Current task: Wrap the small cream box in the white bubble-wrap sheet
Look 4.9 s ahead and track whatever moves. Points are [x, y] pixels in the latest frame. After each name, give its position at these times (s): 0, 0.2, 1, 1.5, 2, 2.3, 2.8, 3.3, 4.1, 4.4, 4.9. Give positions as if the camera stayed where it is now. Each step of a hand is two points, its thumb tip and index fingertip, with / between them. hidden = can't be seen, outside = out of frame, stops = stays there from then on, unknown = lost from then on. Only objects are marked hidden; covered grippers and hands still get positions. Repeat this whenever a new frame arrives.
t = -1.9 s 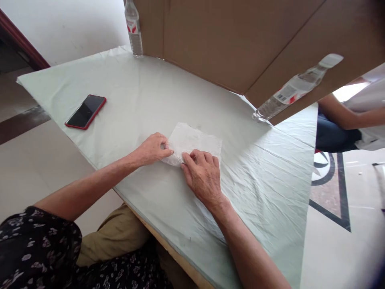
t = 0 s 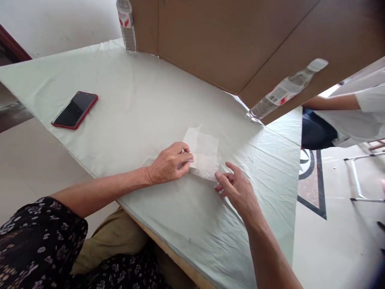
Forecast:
white bubble-wrap sheet: [202, 153] [201, 153] [196, 144] [195, 145] [196, 146] [195, 147] [197, 148] [197, 147] [190, 164] [193, 161] [192, 161]
left hand: [186, 161]/[192, 161] [186, 161]/[193, 162] [186, 162]/[195, 150] [188, 161]/[189, 160] [188, 161]/[190, 159] [189, 161]/[197, 155] [189, 161]/[195, 159] [188, 160]/[194, 154] [186, 162]/[186, 159] [180, 167]/[193, 154] [190, 164]/[190, 159]
right hand: [216, 170]/[222, 162] [208, 162]/[221, 152] [197, 158]/[207, 141] [202, 164]/[200, 142] [204, 151]/[205, 139] [201, 148]/[200, 139] [194, 140]/[198, 137] [195, 144]/[195, 144] [188, 175]/[187, 160] [196, 164]/[193, 155] [196, 166]/[193, 157]

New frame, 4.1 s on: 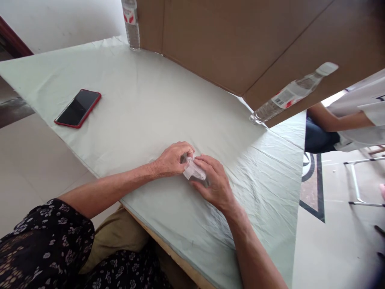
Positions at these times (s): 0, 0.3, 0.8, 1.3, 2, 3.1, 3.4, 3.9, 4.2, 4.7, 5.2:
white bubble-wrap sheet: [194, 167] [197, 163] [196, 164] [195, 164] [193, 166] [191, 160] [191, 160] [191, 157] [191, 157] [188, 156] [192, 154]
small cream box with red print: [193, 170] [195, 166] [195, 170] [194, 168] [193, 169] [191, 160] [191, 160] [191, 157] [191, 157] [188, 156] [194, 156]
left hand: [189, 164]/[190, 161] [184, 169]/[197, 156] [194, 166]/[194, 161] [193, 167]/[199, 158] [193, 167]/[198, 162] [190, 154]/[193, 154] [192, 154]/[193, 154] [185, 165]/[196, 142] [184, 164]/[197, 141] [181, 166]/[193, 141] [182, 161]/[199, 135]
right hand: [192, 177]/[191, 162] [200, 167]/[197, 158] [200, 169]/[197, 159] [194, 169]/[198, 157] [199, 161]/[196, 156] [194, 165]/[194, 154] [186, 168]/[193, 146] [186, 167]/[195, 145] [188, 165]/[196, 146] [196, 159]/[195, 153] [203, 142]/[199, 144]

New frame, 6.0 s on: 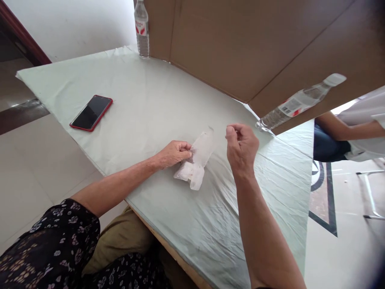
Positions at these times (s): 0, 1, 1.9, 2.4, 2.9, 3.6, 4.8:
white bubble-wrap sheet: [197, 159] [200, 157] [193, 163] [190, 167] stops
small cream box with red print: [188, 171] [191, 167] [193, 162] [193, 162] [242, 168] stops
left hand: [194, 155]/[195, 154] [178, 146]/[175, 149] [184, 156]/[189, 145] [179, 178]/[192, 148] [178, 174]/[191, 145] [174, 174]/[184, 149] [175, 195]/[179, 194]
right hand: [227, 128]/[224, 132] [220, 155]/[219, 161] [197, 198]/[190, 195] [196, 167]/[198, 152] [236, 169]/[251, 155] [192, 193]/[201, 159] [235, 168]/[254, 153]

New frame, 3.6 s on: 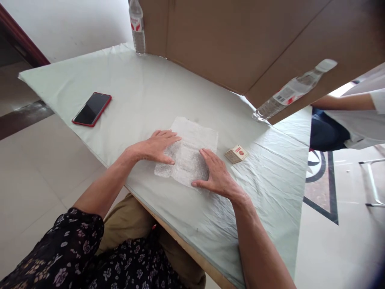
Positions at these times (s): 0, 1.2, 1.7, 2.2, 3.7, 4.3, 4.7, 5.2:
white bubble-wrap sheet: [187, 153] [187, 153] [187, 153] [187, 153] [196, 153] [195, 151] stops
small cream box with red print: [237, 155] [237, 155] [194, 157] [191, 163] [193, 168] [188, 168] hidden hidden
left hand: [173, 164]/[182, 141] [174, 183]/[178, 183] [174, 185]/[179, 183] [166, 193]/[178, 184] [189, 162]/[189, 164] [190, 162]/[188, 163] [170, 160]/[171, 150] [171, 161]/[165, 156]
right hand: [191, 181]/[198, 149] [231, 156]/[250, 141] [197, 164]/[200, 151] [191, 169]/[193, 157] [201, 166]/[204, 170] [196, 170]/[192, 169] [188, 171]/[184, 167] [188, 169]/[184, 168]

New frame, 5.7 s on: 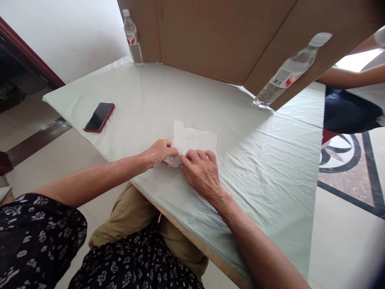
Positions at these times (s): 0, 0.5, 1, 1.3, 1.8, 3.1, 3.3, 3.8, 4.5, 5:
white bubble-wrap sheet: [191, 145] [196, 145] [196, 147] [198, 149] [195, 146] [191, 147] [193, 147] [194, 147] [195, 148] [192, 163]
left hand: [178, 154]/[175, 152] [176, 161]/[188, 159] [186, 161]/[189, 160] [185, 161]/[191, 160] [186, 161]/[192, 161] [191, 161]/[194, 147] [191, 161]/[194, 148] [191, 161]/[201, 154] [191, 159]/[184, 137] [188, 166]/[192, 157]
right hand: [185, 161]/[182, 160] [191, 164]/[187, 167] [208, 160]/[206, 157] [210, 160]/[219, 152] [197, 154]/[207, 140] [202, 155]/[199, 139] [201, 146]/[208, 138] [193, 143]/[197, 142] [192, 149]/[191, 148] [192, 175]/[190, 159]

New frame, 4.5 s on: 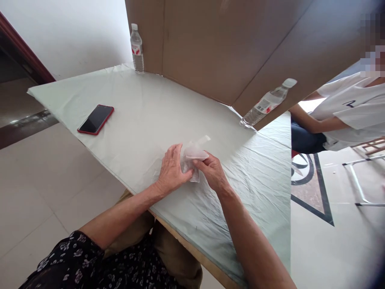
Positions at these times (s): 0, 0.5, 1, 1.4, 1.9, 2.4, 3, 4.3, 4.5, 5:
white bubble-wrap sheet: [194, 158] [192, 173] [191, 161] [192, 156] [190, 157] [191, 158] [190, 158] [185, 155] stops
small cream box with red print: hidden [192, 175] [190, 167] [191, 162] [189, 162] [190, 163] [189, 163] [186, 157] stops
left hand: [190, 169]/[185, 147] [187, 175]/[191, 167] [189, 163]/[188, 161] [195, 163]/[197, 149] [193, 164]/[192, 144] [192, 164]/[190, 144] [190, 162]/[189, 143] [187, 153]/[187, 142] [186, 154]/[186, 141] [184, 154]/[186, 140]
right hand: [193, 160]/[191, 158] [192, 184]/[190, 169] [195, 157]/[194, 163] [202, 151]/[201, 152] [196, 158]/[191, 155] [202, 153]/[203, 147] [201, 156]/[199, 150] [191, 153]/[187, 151] [192, 159]/[188, 156] [185, 165]/[192, 143]

